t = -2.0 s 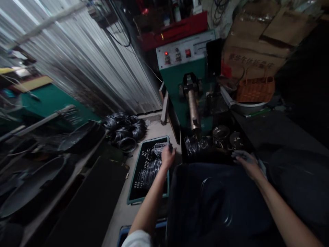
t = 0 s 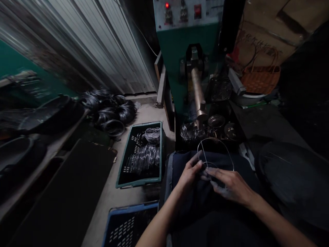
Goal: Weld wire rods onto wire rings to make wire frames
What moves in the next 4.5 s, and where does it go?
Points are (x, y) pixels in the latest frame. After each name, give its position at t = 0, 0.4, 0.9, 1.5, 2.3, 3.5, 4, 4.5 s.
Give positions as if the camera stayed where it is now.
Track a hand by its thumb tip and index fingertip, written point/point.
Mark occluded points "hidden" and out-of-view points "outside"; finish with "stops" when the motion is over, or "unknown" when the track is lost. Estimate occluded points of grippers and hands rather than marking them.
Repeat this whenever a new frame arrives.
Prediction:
wire ring: (216, 159) (215, 154) (215, 149) (214, 146) (198, 114) (200, 146) (205, 154) (211, 163)
straight wire rod: (205, 155) (204, 150) (204, 145) (203, 144) (189, 112) (191, 136) (194, 144) (199, 153)
left hand: (202, 162)/(201, 152) (202, 157)/(200, 148) (201, 153)/(198, 144) (200, 151)/(199, 142) (192, 118)/(191, 118) (196, 142)/(192, 142) unknown
right hand: (217, 183)/(205, 171) (216, 176)/(206, 165) (216, 171)/(205, 161) (216, 170)/(204, 159) (205, 129)/(205, 127) unknown

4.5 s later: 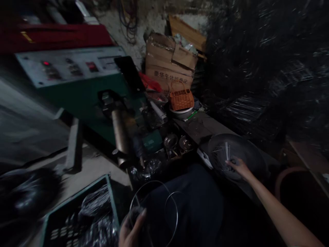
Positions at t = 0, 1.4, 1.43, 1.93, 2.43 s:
wire ring: (154, 214) (142, 213) (142, 213) (138, 205) (125, 179)
straight wire rod: (139, 209) (132, 223) (131, 222) (128, 216) (116, 186)
bunch of straight wire rods: (228, 154) (176, 223) (175, 223) (173, 211) hidden
left hand: (146, 208)/(145, 209) (131, 209)/(131, 215) (131, 209)/(131, 215) (127, 203)/(127, 208) (117, 179)/(116, 183)
right hand: (225, 159)/(228, 163) (162, 226)/(150, 214) (162, 225)/(150, 214) (161, 214)/(148, 206) (145, 173)/(145, 168)

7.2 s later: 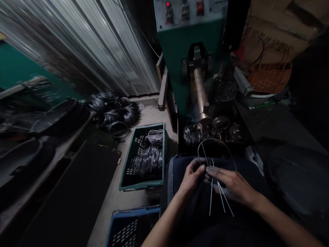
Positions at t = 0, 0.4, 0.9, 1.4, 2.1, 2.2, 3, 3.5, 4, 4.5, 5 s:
wire ring: (217, 160) (218, 156) (222, 153) (219, 144) (200, 117) (200, 117) (202, 122) (202, 165) (204, 169) (204, 166) (201, 162)
bunch of straight wire rods: (219, 189) (221, 185) (226, 186) (230, 173) (221, 145) (221, 144) (224, 155) (230, 157) (226, 189) (224, 183) (222, 177)
left hand: (206, 166)/(205, 162) (207, 163)/(206, 159) (209, 160)/(208, 156) (205, 145)/(202, 139) (196, 121)/(194, 124) (197, 121)/(195, 125) (197, 123)/(194, 125) (195, 160)/(191, 162) (198, 163)/(193, 166) (199, 160)/(194, 163) (196, 157)/(191, 160)
right hand: (218, 185)/(206, 171) (220, 180)/(207, 167) (223, 178)/(211, 165) (217, 161)/(213, 157) (209, 136)/(206, 136) (209, 136)/(206, 136) (212, 141)/(206, 141) (228, 166)/(232, 163) (224, 197)/(212, 174) (221, 188)/(210, 167) (218, 184)/(209, 164)

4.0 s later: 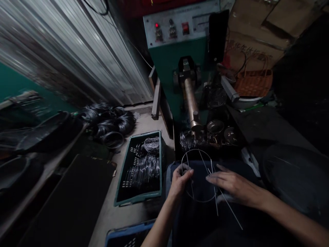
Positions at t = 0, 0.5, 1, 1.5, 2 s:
wire ring: (199, 175) (200, 172) (197, 168) (195, 165) (196, 164)
bunch of straight wire rods: (221, 194) (220, 188) (217, 182) (216, 180) (222, 178)
left hand: (194, 170)/(189, 173) (194, 167)/(189, 170) (191, 163)/(187, 167) (189, 161)/(185, 165) (188, 159)/(185, 163)
right hand: (221, 202)/(207, 180) (218, 194)/(205, 173) (214, 189)/(204, 170) (213, 186)/(202, 167) (211, 180)/(202, 162)

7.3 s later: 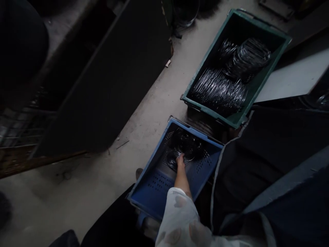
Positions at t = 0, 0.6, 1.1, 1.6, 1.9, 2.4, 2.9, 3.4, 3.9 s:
bundle of wire rings: (177, 157) (180, 164) (233, 159) outside outside outside outside stops
left hand: (187, 149)/(187, 148) (180, 166)/(179, 166) (303, 196)/(270, 166) unknown

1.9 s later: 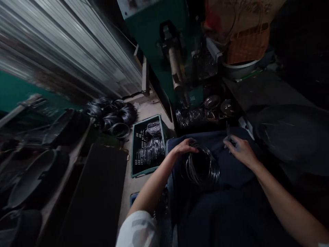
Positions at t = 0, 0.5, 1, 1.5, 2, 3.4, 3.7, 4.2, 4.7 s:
bunch of straight wire rods: (228, 134) (224, 134) (229, 134) (231, 139) (207, 150) (205, 140) (204, 140) (205, 138) (208, 136)
wire ring: hidden hidden hidden (199, 162) (204, 134) (200, 122) (199, 119) (198, 117) (195, 113)
left hand: (199, 153)/(199, 147) (195, 159)/(188, 156) (193, 175)/(191, 165) (200, 174)/(196, 160) (193, 139)/(190, 131) (190, 128)/(188, 125) (188, 126)/(187, 123) (187, 124)/(185, 121) (185, 120)/(184, 118)
right hand: (225, 142)/(226, 144) (221, 141)/(220, 143) (228, 141)/(229, 139) (230, 139)/(231, 142) (204, 155)/(194, 143) (203, 141)/(192, 133) (201, 139)/(191, 132) (201, 137)/(190, 130) (198, 132)/(189, 125)

